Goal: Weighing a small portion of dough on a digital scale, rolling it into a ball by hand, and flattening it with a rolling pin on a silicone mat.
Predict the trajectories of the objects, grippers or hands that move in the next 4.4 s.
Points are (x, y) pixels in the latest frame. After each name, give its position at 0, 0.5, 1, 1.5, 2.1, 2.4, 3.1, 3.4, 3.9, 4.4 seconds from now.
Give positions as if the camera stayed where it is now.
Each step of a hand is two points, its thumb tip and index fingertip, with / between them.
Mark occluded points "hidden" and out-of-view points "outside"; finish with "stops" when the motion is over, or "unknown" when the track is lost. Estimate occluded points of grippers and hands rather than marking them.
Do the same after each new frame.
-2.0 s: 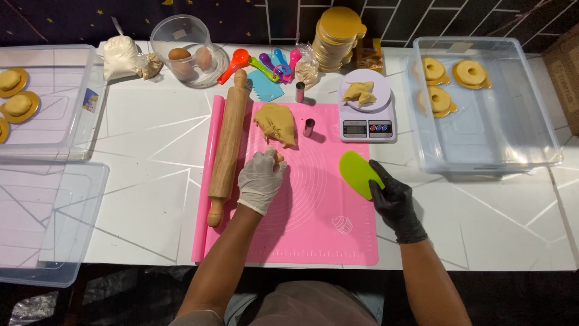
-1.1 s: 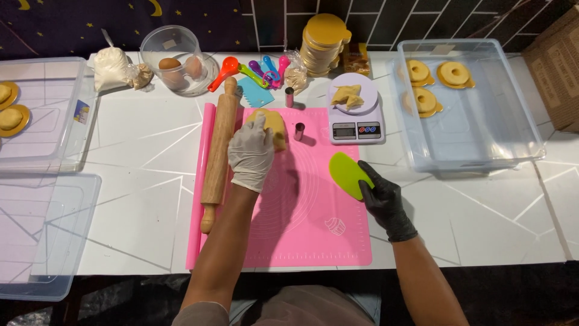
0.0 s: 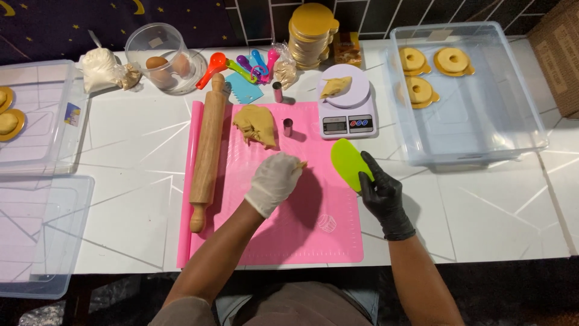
green plastic dough scraper: (350, 164) (304, 168) (289, 160) (334, 153) (333, 171) (332, 171) (295, 166) (305, 167) (296, 157) (250, 114)
little scrap of yellow dough: (301, 166) (290, 176) (281, 181) (270, 152) (325, 109) (350, 90) stops
left hand: (301, 172)/(295, 170) (293, 179)/(292, 174) (288, 183)/(286, 179) (276, 157)/(274, 148) (350, 86)/(348, 84) (345, 95)/(343, 83) (267, 182)/(266, 176) (284, 174)/(277, 165) (273, 152)/(274, 148) (257, 150)/(256, 141)
right hand: (365, 174)/(366, 155) (315, 180)/(308, 161) (302, 174)/(303, 168) (339, 164)/(343, 149) (346, 179)/(342, 159) (345, 178)/(341, 159) (310, 178)/(300, 158) (320, 179)/(313, 163) (310, 170)/(303, 151) (265, 127)/(252, 101)

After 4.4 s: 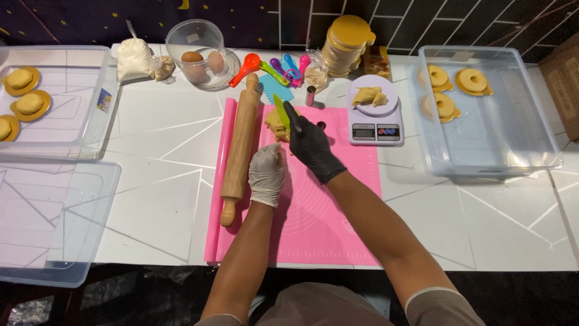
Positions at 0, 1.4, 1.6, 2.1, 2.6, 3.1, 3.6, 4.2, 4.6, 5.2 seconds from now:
small portion of yellow dough: (367, 96) (364, 97) (372, 86) (373, 94) (373, 94) (373, 94) (368, 92) (326, 194) (329, 193) (333, 192)
left hand: (280, 150)/(281, 142) (283, 152)/(282, 146) (283, 152)/(282, 145) (283, 153)/(282, 147) (293, 155)/(284, 154) (289, 167)/(287, 161) (288, 164)/(287, 159) (296, 175)/(297, 165) (319, 208)/(325, 179) (320, 208)/(322, 182)
right hand: (295, 128)/(287, 102) (371, 99)/(364, 89) (378, 92)/(376, 81) (397, 112)/(391, 105) (368, 167)/(365, 165) (383, 120)/(385, 114) (375, 96)/(374, 86) (333, 194)/(331, 184) (337, 200)/(335, 182) (337, 205)/(335, 178)

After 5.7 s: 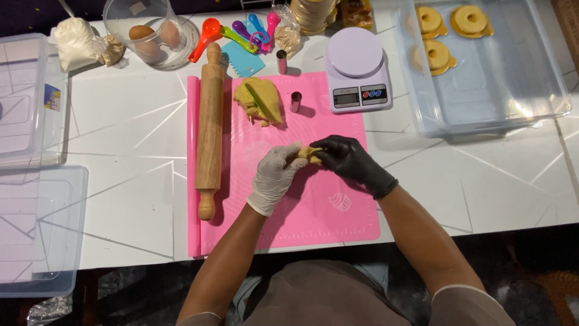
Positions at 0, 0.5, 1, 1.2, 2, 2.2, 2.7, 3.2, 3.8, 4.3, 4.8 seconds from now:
left hand: (305, 161)/(297, 146) (309, 168)/(304, 144) (307, 161)/(306, 145) (307, 158)/(293, 134) (301, 155)/(302, 156) (310, 162)/(303, 146) (308, 168)/(303, 143) (313, 167)/(290, 129) (308, 171)/(306, 147) (306, 168)/(299, 143) (311, 176)/(305, 146)
right hand: (312, 160)/(305, 148) (313, 160)/(308, 148) (316, 166)/(308, 156) (318, 171)/(313, 150) (314, 165)/(306, 148) (314, 168)/(305, 151) (311, 168)/(307, 159) (320, 158)/(317, 147) (317, 168)/(313, 156) (318, 158)/(314, 152) (321, 164)/(316, 157)

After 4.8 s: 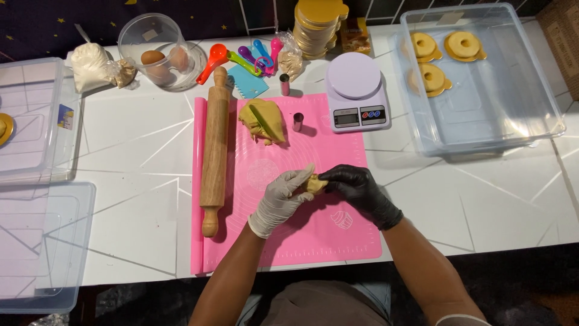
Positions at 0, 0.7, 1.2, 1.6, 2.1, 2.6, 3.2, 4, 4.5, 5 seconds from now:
wooden rolling pin: (215, 148) (215, 148) (215, 148) (215, 148) (215, 148) (215, 148) (216, 139) (271, 153) (325, 207) (312, 217)
small portion of yellow dough: (316, 184) (311, 183) (315, 188) (315, 191) (315, 204) (313, 200) (315, 204) (307, 202) stops
left hand: (314, 195)/(308, 166) (314, 195)/(302, 167) (309, 190)/(307, 171) (308, 193)/(308, 176) (314, 203)/(317, 185) (306, 197)/(305, 173) (232, 171)/(202, 155) (242, 214)/(224, 176) (283, 228)/(291, 196) (283, 227)/(271, 192)
right hand: (324, 184)/(319, 177) (319, 191)/(320, 179) (317, 194)/(317, 181) (318, 191)/(315, 184) (320, 200)/(316, 193) (319, 205)/(314, 180) (314, 202)/(308, 188) (354, 179)/(353, 162) (388, 187)/(395, 188) (367, 208)/(367, 199)

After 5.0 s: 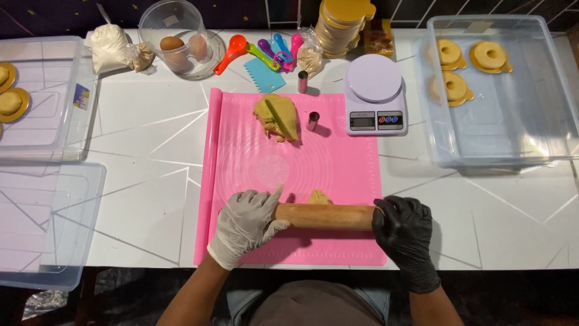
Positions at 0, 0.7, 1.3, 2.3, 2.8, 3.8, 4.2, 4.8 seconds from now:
wooden rolling pin: (320, 217) (319, 193) (322, 197) (321, 185) (321, 218) (320, 175) (321, 184) (324, 229)
small portion of yellow dough: (318, 199) (318, 199) (318, 199) (324, 191) (320, 198) (322, 178) (324, 192) (325, 218)
left hand: (290, 224)/(281, 188) (283, 169)/(270, 177) (284, 187)/(273, 195) (285, 168)/(272, 177) (286, 223)/(275, 208) (270, 140)/(257, 132) (281, 163)/(269, 155) (286, 240)/(277, 219)
right hand: (376, 212)/(376, 203) (372, 178)/(378, 188) (371, 182)/(378, 187) (370, 166)/(377, 171) (372, 222)/(376, 209) (372, 151)/(380, 159) (369, 164)/(376, 173) (373, 241)/(381, 223)

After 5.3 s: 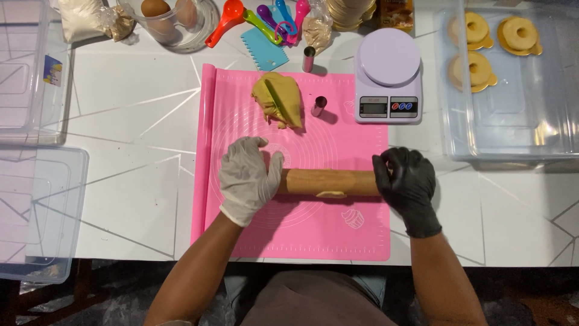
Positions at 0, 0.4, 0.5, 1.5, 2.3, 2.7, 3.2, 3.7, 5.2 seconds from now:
wooden rolling pin: (326, 182) (324, 166) (324, 174) (326, 193) (326, 193) (329, 226) (326, 186) (325, 162) (326, 173)
small portion of yellow dough: (331, 194) (330, 174) (330, 185) (331, 206) (331, 206) (331, 223) (331, 199) (331, 169) (330, 183)
left hand: (279, 155)/(264, 142) (267, 124)/(254, 117) (275, 143)/(266, 138) (280, 176)/(266, 159) (283, 180)/(272, 178) (279, 236)/(269, 214) (280, 167)/(266, 151) (270, 129)/(253, 113) (282, 153)/(272, 153)
right hand: (374, 160)/(384, 163) (370, 140)/(383, 152) (370, 154)/(381, 163) (369, 175)/(380, 163) (370, 184)/(377, 181) (373, 236)/(383, 216) (372, 168)/(380, 162) (372, 130)/(383, 139) (368, 150)/(380, 156)

